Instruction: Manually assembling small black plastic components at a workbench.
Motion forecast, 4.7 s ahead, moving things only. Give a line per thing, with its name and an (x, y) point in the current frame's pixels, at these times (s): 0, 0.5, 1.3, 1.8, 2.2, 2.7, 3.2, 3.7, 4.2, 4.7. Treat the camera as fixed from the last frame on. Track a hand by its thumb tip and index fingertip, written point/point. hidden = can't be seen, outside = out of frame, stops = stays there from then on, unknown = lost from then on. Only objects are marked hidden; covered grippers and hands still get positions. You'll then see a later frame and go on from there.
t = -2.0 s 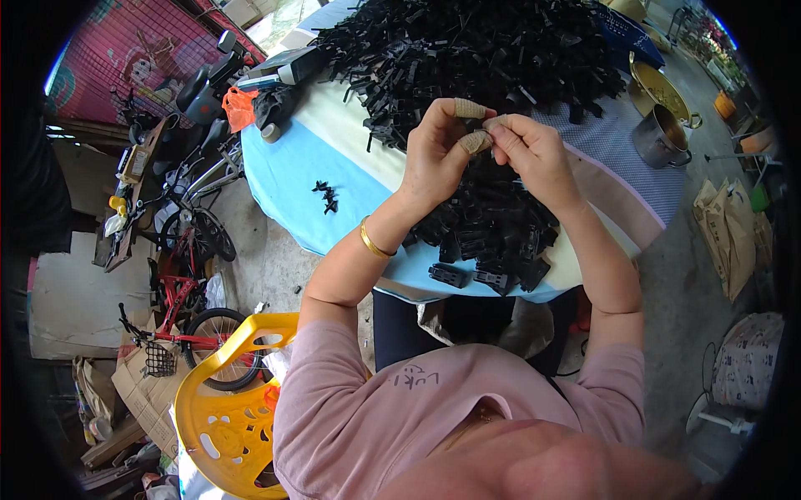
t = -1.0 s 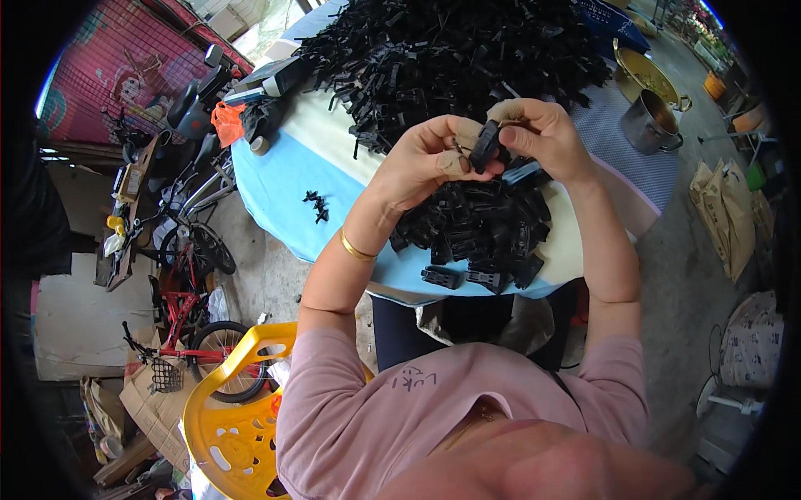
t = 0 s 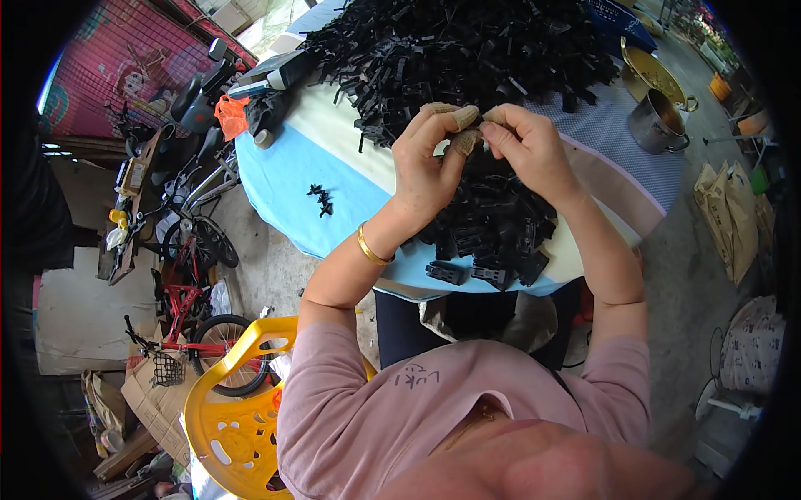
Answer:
black plastic component: (476, 125) (481, 167) hidden hidden hidden hidden hidden hidden hidden hidden
black plastic component: hidden hidden (472, 136) (452, 117) (463, 121) (472, 121) (493, 150) (480, 131) (474, 118) (477, 129)
small metal tool: hidden hidden hidden (473, 119) hidden hidden hidden (505, 111) (476, 124) (540, 107)
left hand: (470, 135)/(469, 113) (497, 182)/(501, 159) (453, 125)/(486, 112) (468, 130)/(462, 99) (472, 137)/(466, 109) (485, 139)/(460, 92) (472, 174)/(481, 114) (472, 144)/(475, 132) (472, 133)/(464, 103) (475, 136)/(471, 121)
right hand: (485, 127)/(483, 132) (559, 108)/(581, 107) (498, 132)/(481, 113) (491, 116)/(479, 109) (481, 124)/(470, 126) (486, 126)/(483, 114) (503, 139)/(492, 124) (498, 123)/(491, 110) (489, 124)/(490, 129) (485, 128)/(486, 136)

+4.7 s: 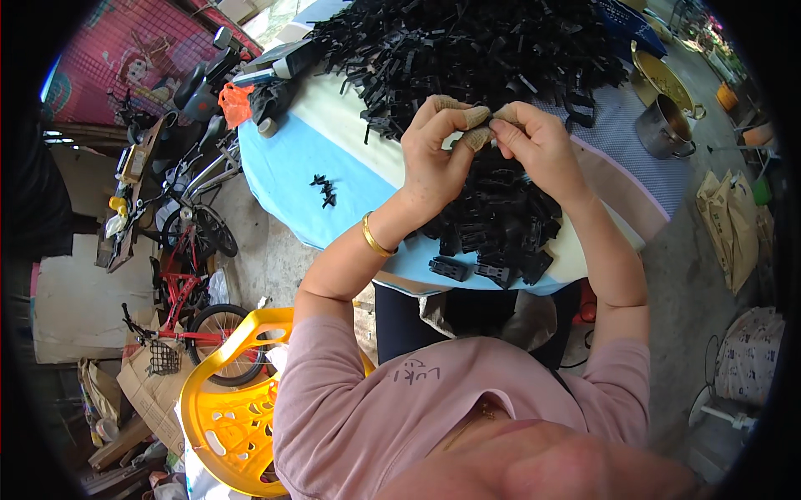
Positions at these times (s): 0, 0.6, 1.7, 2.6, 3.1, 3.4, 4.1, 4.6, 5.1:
black plastic component: (486, 124) (485, 167) hidden hidden hidden hidden hidden hidden hidden
black plastic component: (581, 112) (577, 111) (472, 113) (475, 111) (473, 114) (472, 112) (501, 150) hidden hidden
black plastic component: hidden hidden hidden hidden hidden hidden hidden (511, 102) (475, 108)
small metal tool: (548, 105) (585, 99) (479, 113) (513, 118) (488, 116) (523, 105) (581, 90) (529, 90) (488, 111)
left hand: (483, 131)/(480, 116) (508, 186)/(511, 172) (482, 125)/(458, 87) (462, 104)/(476, 83) (487, 134)/(482, 93) (484, 128)/(475, 94) (509, 166)/(523, 129) (499, 153)/(480, 81) (485, 128)/(480, 87)
right hand: (494, 124)/(494, 132) (585, 105)/(585, 92) (493, 114)/(486, 114) (496, 127)/(500, 116) (497, 116)/(490, 114) (495, 116)/(482, 115) (565, 83)/(568, 81) (511, 106)/(518, 102) (500, 107)/(488, 106)

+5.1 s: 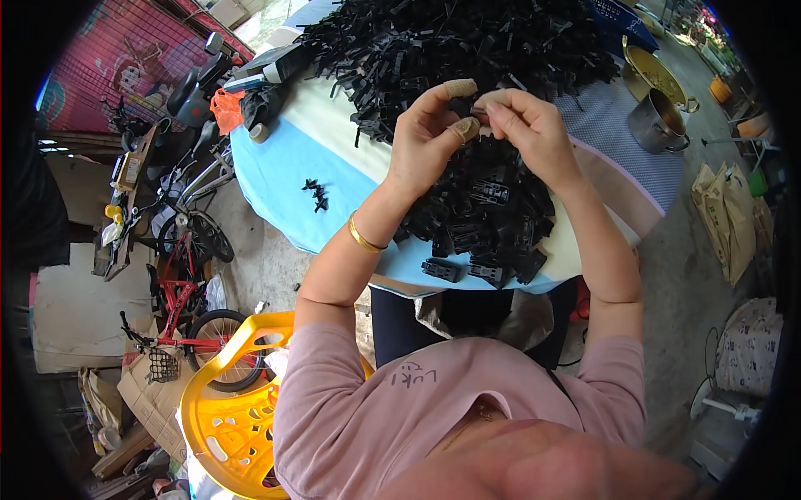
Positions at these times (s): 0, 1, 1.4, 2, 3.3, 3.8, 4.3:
black plastic component: (466, 109) (472, 117) (492, 140) (477, 120) (490, 163) hidden hidden
black plastic component: hidden hidden hidden hidden hidden (505, 75) (454, 100)
small metal tool: (479, 111) hidden hidden (490, 117) (576, 92) hidden hidden
left hand: (476, 129)/(471, 87) (483, 130)/(464, 90) (476, 178)/(486, 104) (478, 135)/(463, 126) (506, 179)/(513, 156) (482, 126)/(462, 75) (461, 116)/(450, 82)
right hand: (491, 107)/(478, 106) (486, 117)/(484, 110) (500, 124)/(493, 115) (500, 114)/(493, 107) (576, 99)/(582, 92) (516, 106)/(515, 101) (500, 119)/(494, 116)

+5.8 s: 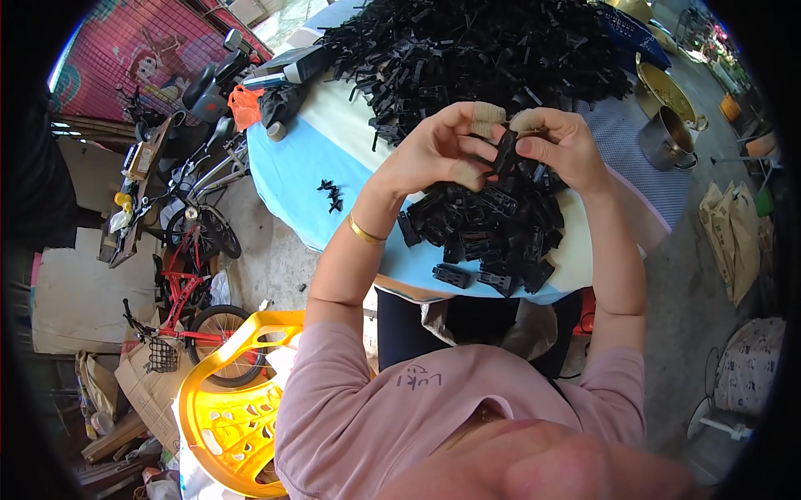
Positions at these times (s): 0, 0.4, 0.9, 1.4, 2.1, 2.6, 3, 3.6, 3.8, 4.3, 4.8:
black plastic component: (506, 151) (501, 156) (490, 124) (492, 129) hidden hidden hidden hidden hidden hidden hidden
black plastic component: hidden hidden hidden hidden (493, 114) (485, 142) (475, 119) (480, 124) (477, 129) (491, 129) (509, 156)
small metal tool: hidden hidden (494, 127) (509, 120) (523, 114) (507, 119) (489, 124) hidden hidden hidden hidden
left hand: (480, 190)/(497, 111) (493, 167)/(495, 140) (491, 138)/(486, 114) (488, 139)/(486, 117) (472, 115)/(478, 105) (480, 128)/(500, 124) (483, 133)/(477, 99) (485, 140)/(483, 111) (489, 139)/(482, 118) (501, 149)/(481, 98) (493, 177)/(498, 121)
right hand: (517, 146)/(509, 130) (511, 144)/(502, 132) (509, 128)/(504, 130) (511, 126)/(508, 133) (519, 124)/(525, 111) (507, 138)/(491, 116) (502, 125)/(492, 121) (496, 132)/(489, 132) (494, 134)/(487, 136) (496, 138)/(495, 129) (512, 137)/(501, 128)

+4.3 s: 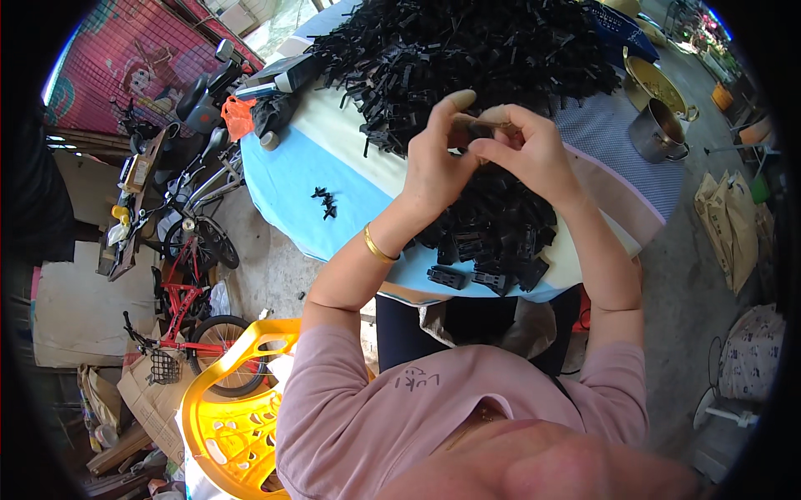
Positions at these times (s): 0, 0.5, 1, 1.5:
black plastic component: (479, 130) (497, 155) (480, 126) (479, 130)
left hand: (490, 149)/(468, 99) (482, 176)/(485, 121) (482, 139)/(474, 124) (477, 142)/(473, 123)
right hand: (484, 138)/(483, 129) (499, 136)/(489, 128) (500, 126)/(491, 127) (490, 133)/(488, 140)

